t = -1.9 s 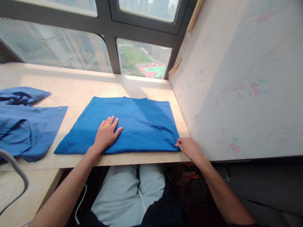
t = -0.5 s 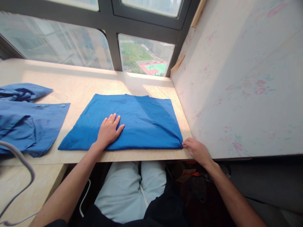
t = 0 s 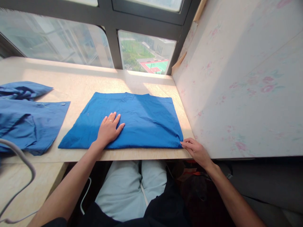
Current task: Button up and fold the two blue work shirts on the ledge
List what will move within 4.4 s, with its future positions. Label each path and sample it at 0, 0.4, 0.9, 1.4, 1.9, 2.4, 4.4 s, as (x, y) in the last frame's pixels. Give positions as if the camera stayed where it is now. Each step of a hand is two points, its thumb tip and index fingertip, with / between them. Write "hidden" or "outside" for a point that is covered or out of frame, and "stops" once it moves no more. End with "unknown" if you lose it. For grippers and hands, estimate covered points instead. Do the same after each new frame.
bright blue work shirt with CEVA logo: (131, 121) (131, 121) (131, 121) (130, 123) (130, 123) (130, 123) (133, 131)
left hand: (123, 124)/(120, 115) (123, 124)/(120, 115) (123, 124)/(120, 115) (124, 124)/(120, 116) (123, 124)/(120, 116) (105, 127)/(109, 124) (119, 153)/(115, 135)
right hand: (184, 145)/(179, 145) (184, 145)/(181, 146) (186, 144)/(185, 147) (147, 132)/(145, 124) (152, 131)/(151, 125) (171, 134)/(170, 130) unknown

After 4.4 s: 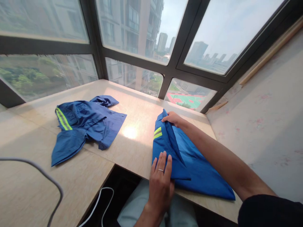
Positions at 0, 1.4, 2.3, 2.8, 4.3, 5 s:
bright blue work shirt with CEVA logo: (182, 158) (168, 146) (171, 145) (169, 144) (170, 145) (171, 147)
left hand: (166, 175)/(171, 156) (189, 170)/(189, 160) (158, 164)/(157, 148) (143, 164)/(147, 151) unknown

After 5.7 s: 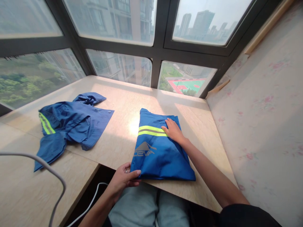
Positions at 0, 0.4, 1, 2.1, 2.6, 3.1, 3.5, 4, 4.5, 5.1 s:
bright blue work shirt with CEVA logo: (160, 145) (160, 145) (159, 146) (162, 151) (161, 150) (161, 149) (163, 150) (163, 151) (164, 151) (168, 152)
left hand: (142, 171)/(139, 167) (136, 174)/(132, 163) (127, 176)/(130, 166) unknown
right hand: (162, 127)/(163, 120) (165, 126)/(165, 122) (167, 126)/(166, 123) (174, 128)/(171, 127) (173, 129)/(169, 128) (173, 129)/(170, 127) (173, 129)/(170, 128) (173, 129)/(170, 128) (174, 130)/(171, 128) (155, 166)/(152, 151)

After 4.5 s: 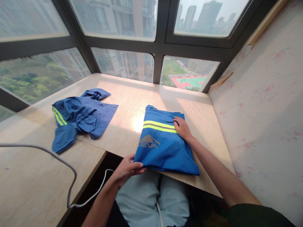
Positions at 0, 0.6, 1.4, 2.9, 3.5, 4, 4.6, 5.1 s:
bright blue work shirt with CEVA logo: (165, 140) (167, 139) (166, 137) (195, 137) (198, 139) (199, 141) (205, 140) (205, 140)
left hand: (145, 165)/(142, 159) (148, 157)/(147, 154) (145, 153)/(145, 152) (181, 141)/(175, 140) (189, 153)/(185, 138) (185, 152)/(182, 140) (128, 137)/(132, 135) (130, 140)/(131, 142)
right hand: (175, 122)/(172, 121) (157, 153)/(153, 140) (174, 167)/(168, 157) (211, 161)/(206, 154) (214, 168)/(211, 159) (214, 170)/(212, 161) (182, 149)/(181, 143) (89, 127)/(81, 118)

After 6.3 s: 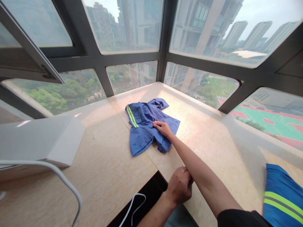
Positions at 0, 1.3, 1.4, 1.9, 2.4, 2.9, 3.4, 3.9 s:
purplish-blue work shirt with reflective stripes: (149, 125) (162, 126) (166, 127) (215, 152) (225, 177) (229, 182) (210, 173) (198, 182)
left hand: (193, 179)/(195, 183) (189, 171)/(194, 172) (189, 170)/(194, 171) (187, 165)/(188, 164) (194, 169)/(191, 166) (214, 184)/(219, 199) (201, 185)/(201, 169) (173, 178)/(171, 173)
right hand: (154, 125)/(152, 125) (177, 118)/(179, 121) (182, 118)/(183, 120) outside/(302, 175) outside outside outside/(254, 220) (212, 169)/(211, 160)

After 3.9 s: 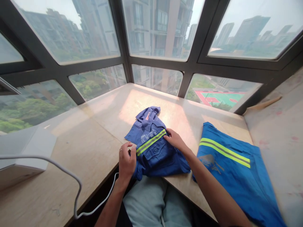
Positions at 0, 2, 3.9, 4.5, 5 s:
purplish-blue work shirt with reflective stripes: (154, 146) (191, 73) (200, 99) (214, 84) (175, 125)

